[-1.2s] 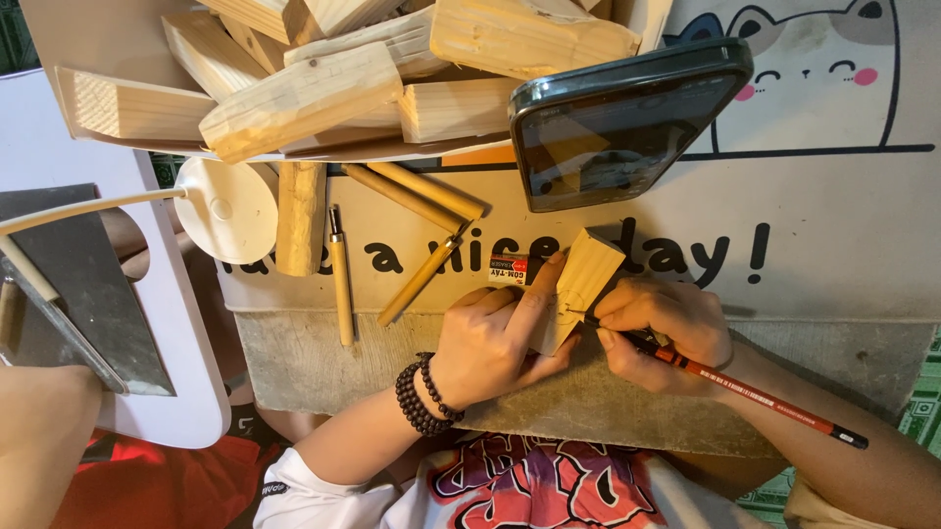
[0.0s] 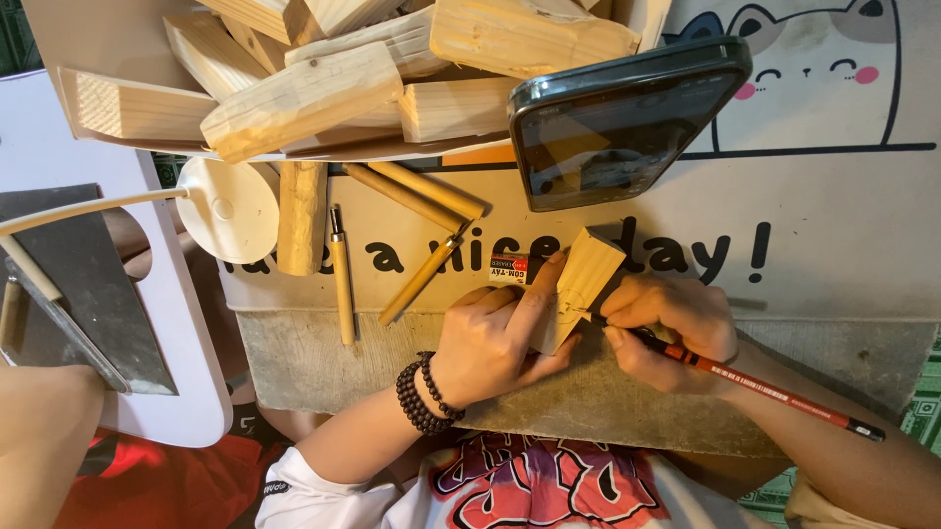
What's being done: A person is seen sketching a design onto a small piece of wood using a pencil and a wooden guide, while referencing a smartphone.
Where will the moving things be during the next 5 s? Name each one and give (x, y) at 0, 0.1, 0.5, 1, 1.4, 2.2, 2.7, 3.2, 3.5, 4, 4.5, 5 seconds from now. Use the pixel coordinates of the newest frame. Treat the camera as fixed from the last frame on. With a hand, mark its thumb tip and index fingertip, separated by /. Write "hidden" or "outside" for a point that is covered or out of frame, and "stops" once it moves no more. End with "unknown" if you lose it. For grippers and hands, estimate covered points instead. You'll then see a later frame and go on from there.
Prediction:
red pencil: (738, 379) (736, 380) (758, 407) (746, 408) (742, 414) (739, 419) (744, 413) (752, 408) (748, 410) stops
left hand: (573, 338)/(564, 262) (572, 339)/(568, 264) (565, 332)/(563, 280) (568, 338)/(552, 295) (567, 336)/(557, 290) (565, 336)/(553, 296) (564, 335)/(554, 295) (567, 335)/(560, 287) stops
right hand: (608, 323)/(612, 332) (609, 323)/(614, 329) (612, 330)/(642, 337) (597, 307)/(635, 344) (593, 308)/(635, 347) stops

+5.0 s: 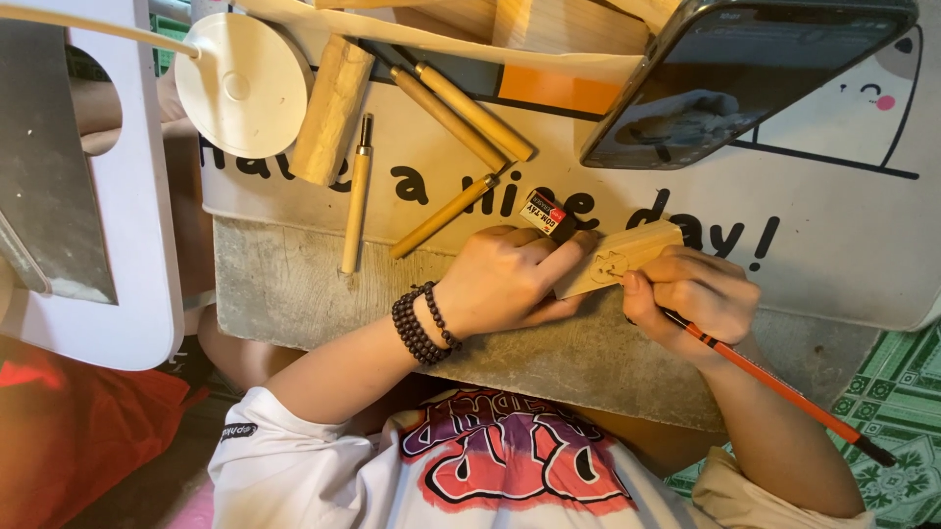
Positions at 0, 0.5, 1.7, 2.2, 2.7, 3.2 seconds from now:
right hand: (625, 269)/(649, 307) (636, 264)/(663, 305) (626, 268)/(652, 305) (633, 274)/(663, 299) (645, 275)/(674, 304) (641, 274)/(670, 304)

